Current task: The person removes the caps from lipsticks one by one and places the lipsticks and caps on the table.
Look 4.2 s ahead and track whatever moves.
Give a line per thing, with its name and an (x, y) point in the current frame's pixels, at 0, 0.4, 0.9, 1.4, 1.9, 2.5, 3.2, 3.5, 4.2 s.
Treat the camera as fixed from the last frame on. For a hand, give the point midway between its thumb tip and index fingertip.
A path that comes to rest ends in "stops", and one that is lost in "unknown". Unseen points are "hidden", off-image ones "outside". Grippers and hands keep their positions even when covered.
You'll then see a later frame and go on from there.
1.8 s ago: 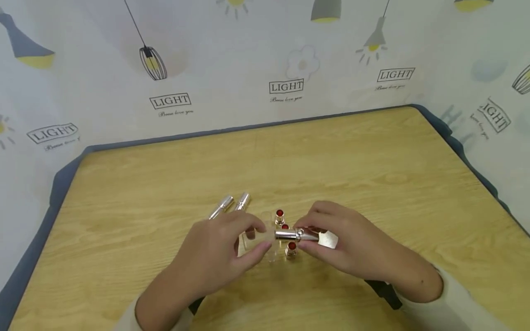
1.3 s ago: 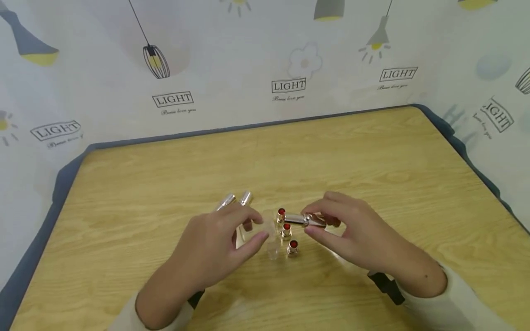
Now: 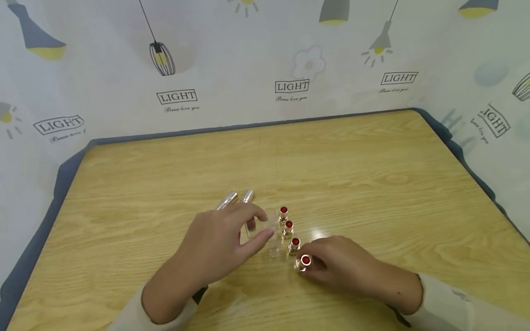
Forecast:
clear lipstick cap: (258, 228) (259, 229) (261, 229) (263, 226) (276, 232) (283, 268) stops
left hand: (269, 225) (270, 226) (271, 226) (272, 224) (271, 233) (279, 265) (282, 262) (277, 264) (242, 216)
right hand: (298, 263) (296, 263) (298, 263) (314, 244) (299, 210) (298, 212) (297, 216) stops

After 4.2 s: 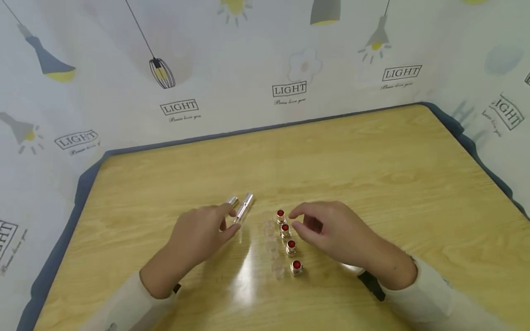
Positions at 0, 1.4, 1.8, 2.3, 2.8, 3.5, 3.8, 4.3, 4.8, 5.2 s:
red lipstick in metallic tube: (244, 207) (242, 205) (247, 203) (275, 231) (271, 239) (276, 248) (278, 243) (279, 236) (277, 234) (279, 229)
clear lipstick cap: (239, 216) (233, 211) (234, 210) (259, 235) (257, 241) (260, 249) (248, 248) (238, 254) (246, 269) (270, 289)
left hand: (240, 219) (231, 214) (235, 212) (256, 232) (266, 239) (272, 247) (264, 244) (253, 250) (258, 264) (274, 284)
right hand: (291, 221) (290, 224) (290, 217) (282, 227) (281, 237) (279, 246) (281, 242) (283, 238) (282, 235) (283, 231)

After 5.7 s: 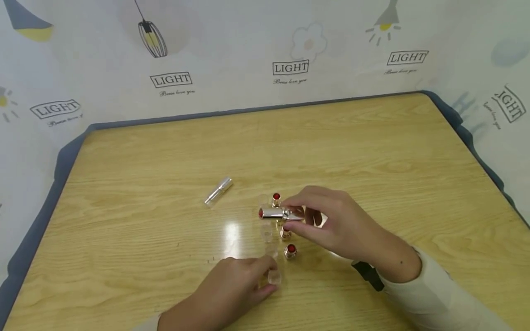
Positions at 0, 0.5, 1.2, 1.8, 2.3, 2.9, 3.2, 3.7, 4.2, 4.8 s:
red lipstick in metallic tube: (282, 213) (281, 212) (299, 201) (309, 269) (298, 272) stops
left hand: (277, 273) (274, 266) (271, 265) (244, 242) (243, 245) (240, 246) (230, 227) (213, 196) (220, 198) (218, 198)
right hand: (285, 218) (284, 216) (297, 208) (304, 267) (293, 266) (293, 267) (302, 265) (320, 246) (296, 203) (287, 185)

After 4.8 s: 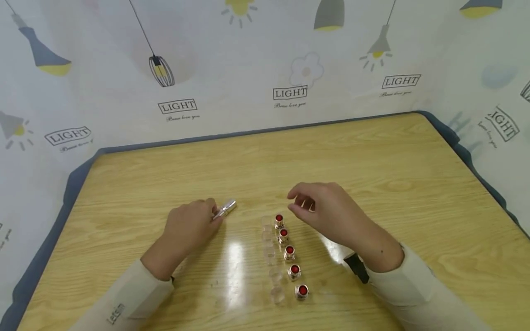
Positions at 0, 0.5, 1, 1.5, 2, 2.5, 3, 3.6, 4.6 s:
red lipstick in metallic tube: (225, 210) (250, 199) (273, 216) (272, 224) (282, 208) (288, 195) (290, 197) (291, 192) (283, 207)
clear lipstick cap: (217, 216) (239, 206) (257, 221) (255, 227) (236, 217) (237, 202) (254, 202) (262, 210) (264, 214)
left hand: (222, 217) (243, 207) (262, 216) (262, 225) (241, 215) (244, 202) (257, 204) (263, 208) (240, 223)
right hand: (289, 203) (286, 195) (274, 212) (277, 225) (285, 209) (290, 197) (291, 199) (292, 196) (283, 209)

